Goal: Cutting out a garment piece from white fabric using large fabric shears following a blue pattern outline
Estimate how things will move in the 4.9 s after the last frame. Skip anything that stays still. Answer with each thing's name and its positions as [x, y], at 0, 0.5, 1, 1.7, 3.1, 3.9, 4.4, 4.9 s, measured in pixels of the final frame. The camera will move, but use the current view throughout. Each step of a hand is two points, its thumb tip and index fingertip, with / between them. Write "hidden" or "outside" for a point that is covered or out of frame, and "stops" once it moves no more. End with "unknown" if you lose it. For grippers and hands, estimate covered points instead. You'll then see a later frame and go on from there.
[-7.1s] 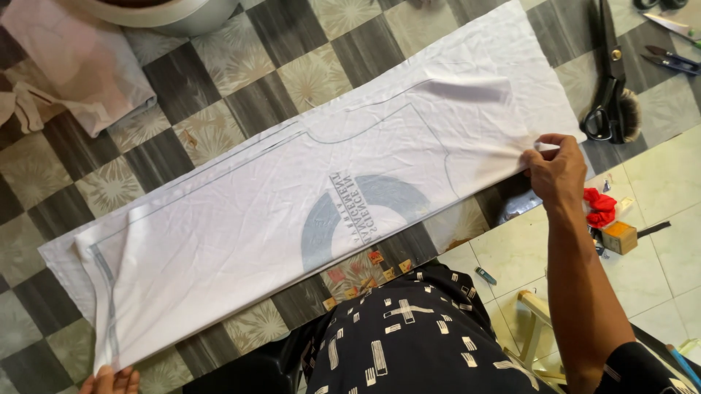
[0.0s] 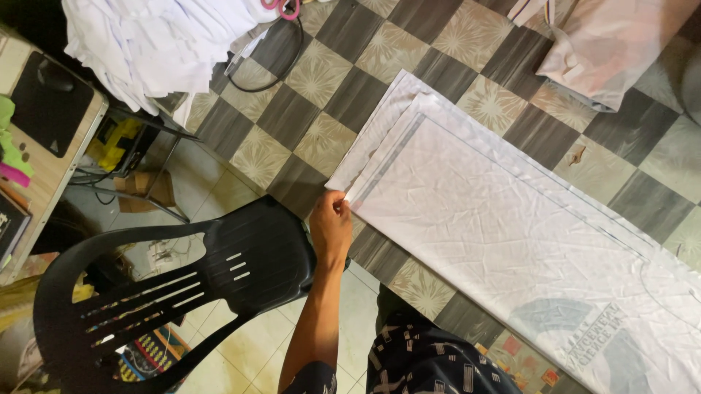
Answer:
white fabric with blue pattern outline: [553, 263] [562, 257] [577, 261] [554, 262] outside outside outside outside
left hand: [345, 203]/[343, 196] [362, 183]/[355, 179] [369, 167]/[364, 165] [512, 242]/[515, 238] outside outside outside outside

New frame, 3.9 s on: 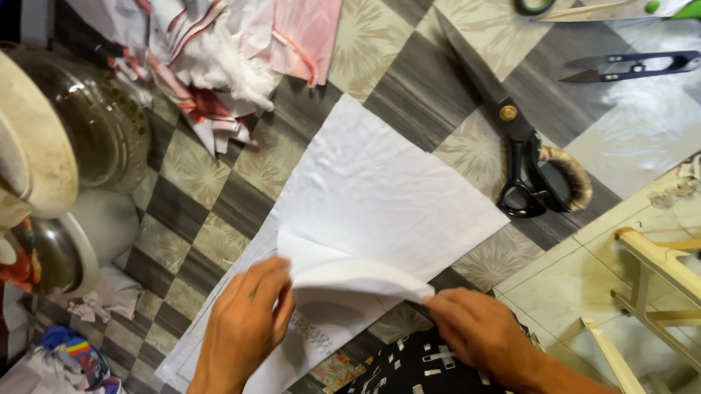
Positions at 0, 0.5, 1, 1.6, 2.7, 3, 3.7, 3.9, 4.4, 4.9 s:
white fabric with blue pattern outline: [323, 279] [309, 288] [276, 308] [285, 313] [316, 274] [318, 272] [320, 270] stops
large black fabric shears: [512, 126] [512, 126] [512, 126] [527, 118] [450, 364] [459, 365] [445, 356] [443, 360] [433, 364] [417, 365]
left hand: [288, 285]/[289, 276] [296, 250]/[293, 237] [329, 260]/[326, 245] [354, 334]/[350, 326] [357, 338]/[362, 327] [359, 339]/[364, 323] [362, 339]/[363, 324] [361, 339]/[361, 324] [356, 343]/[360, 329] [354, 342]/[358, 330]
right hand: [434, 313]/[424, 299] [422, 274]/[419, 254] [460, 275]/[453, 259] [530, 193]/[548, 182] outside/[470, 356] outside/[475, 361] outside/[466, 353] outside/[460, 361] outside/[454, 364] outside/[435, 368]

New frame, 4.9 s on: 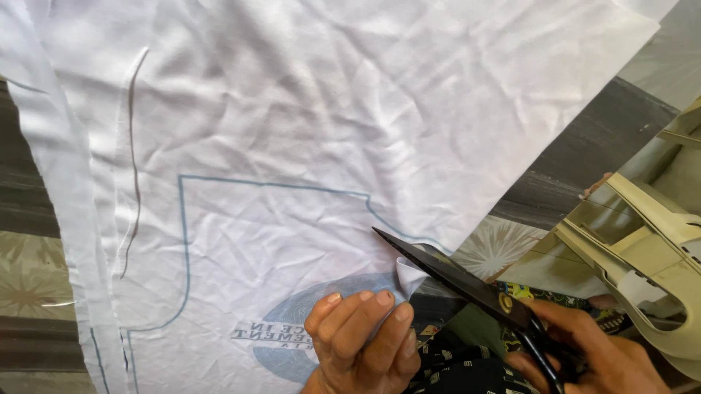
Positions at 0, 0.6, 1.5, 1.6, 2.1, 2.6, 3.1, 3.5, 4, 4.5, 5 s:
white fabric with blue pattern outline: [268, 224] [276, 222] [281, 211] [283, 211] [278, 216] [201, 328] outside [170, 379] [164, 371] [141, 392] outside
large black fabric shears: [509, 309] [490, 325] [433, 308] [429, 308] [408, 309] [560, 276] [576, 246] [474, 253] [464, 244] [382, 247] [296, 283]
left hand: [406, 337]/[404, 312] [379, 345]/[387, 321] [365, 335]/[378, 324] [385, 351]/[376, 325] [366, 364]/[373, 327] [336, 359]/[346, 341] [366, 346]/[349, 331] [362, 337]/[356, 307] [360, 326]/[357, 302] [360, 328]/[351, 311] [353, 374]/[345, 331]
right hand: [514, 367]/[529, 295] [484, 378]/[509, 313] [426, 352]/[458, 312] [422, 352]/[453, 314] [386, 352]/[418, 318] [612, 352]/[599, 264] [685, 331]/[638, 211] [532, 335]/[528, 208] [523, 317]/[530, 225] [441, 309]/[455, 235] [354, 361]/[381, 242]

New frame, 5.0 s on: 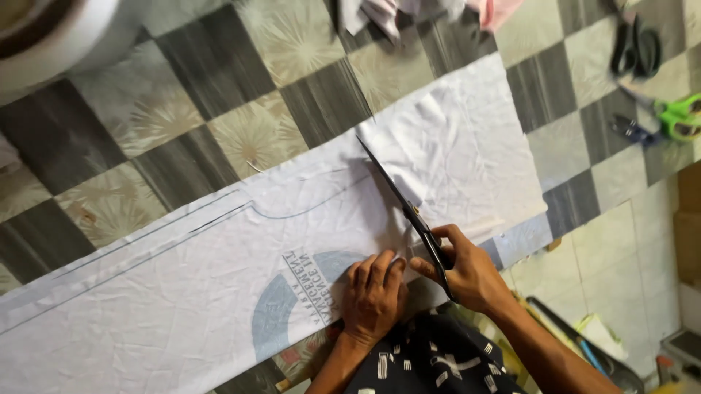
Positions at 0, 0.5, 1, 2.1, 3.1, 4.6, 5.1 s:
white fabric with blue pattern outline: [279, 241] [212, 309] [240, 314] [258, 337] [230, 330] [229, 303] [259, 310]
large black fabric shears: [416, 221] [411, 224] [447, 226] [493, 199] [441, 200] [463, 148] [519, 120]
white fabric offcut: hidden hidden hidden [471, 135] [479, 88] stops
left hand: [401, 274]/[402, 259] [395, 281]/[395, 270] [408, 287]/[408, 274] [510, 242]/[498, 215] [448, 263]/[427, 240] [283, 226]/[288, 233] [416, 245]/[406, 237]
right hand: [412, 263]/[426, 238] [410, 270]/[424, 252] [466, 276]/[463, 258] [520, 226]/[511, 231] [458, 240]/[456, 227] [518, 170]/[495, 142] [576, 129]/[527, 108]

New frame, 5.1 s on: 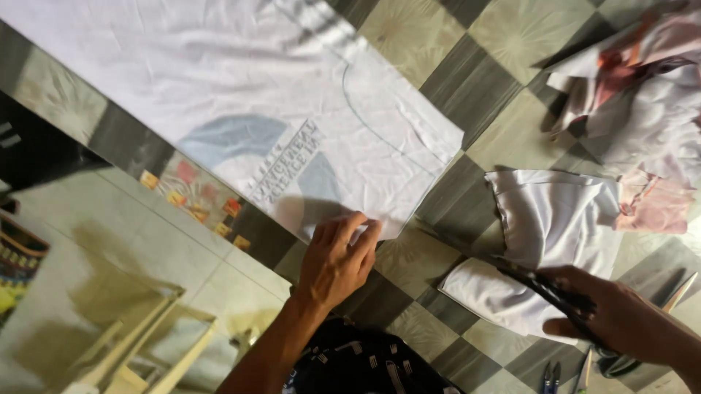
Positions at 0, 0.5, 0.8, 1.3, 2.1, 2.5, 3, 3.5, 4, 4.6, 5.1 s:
white fabric with blue pattern outline: [246, 93] [274, 116] [283, 112] [274, 112] [265, 108] [242, 77] outside [217, 12] [223, 15] [227, 21] outside
large black fabric shears: [526, 278] [487, 225] [492, 229] [490, 226] [472, 219] [430, 212] [383, 221] [338, 200] [322, 178] [311, 137] [387, 221]
left hand: [371, 239]/[376, 225] [366, 238]/[378, 218] [365, 232]/[376, 217] [363, 236]/[375, 216] [366, 237]/[376, 216] [367, 238]/[377, 214] [330, 237]/[353, 223] [253, 105]/[274, 87] [260, 101]/[278, 91] [259, 96]/[277, 92] [283, 95]/[312, 77]
right hand: [547, 330]/[539, 279] [518, 285]/[513, 226] [515, 279]/[518, 237] [512, 281]/[517, 236] [479, 267]/[489, 230] [432, 260]/[450, 228] [360, 264]/[391, 246] [297, 230]/[340, 224] [277, 193]/[324, 197] [268, 135]/[308, 160] [325, 244]/[350, 241]

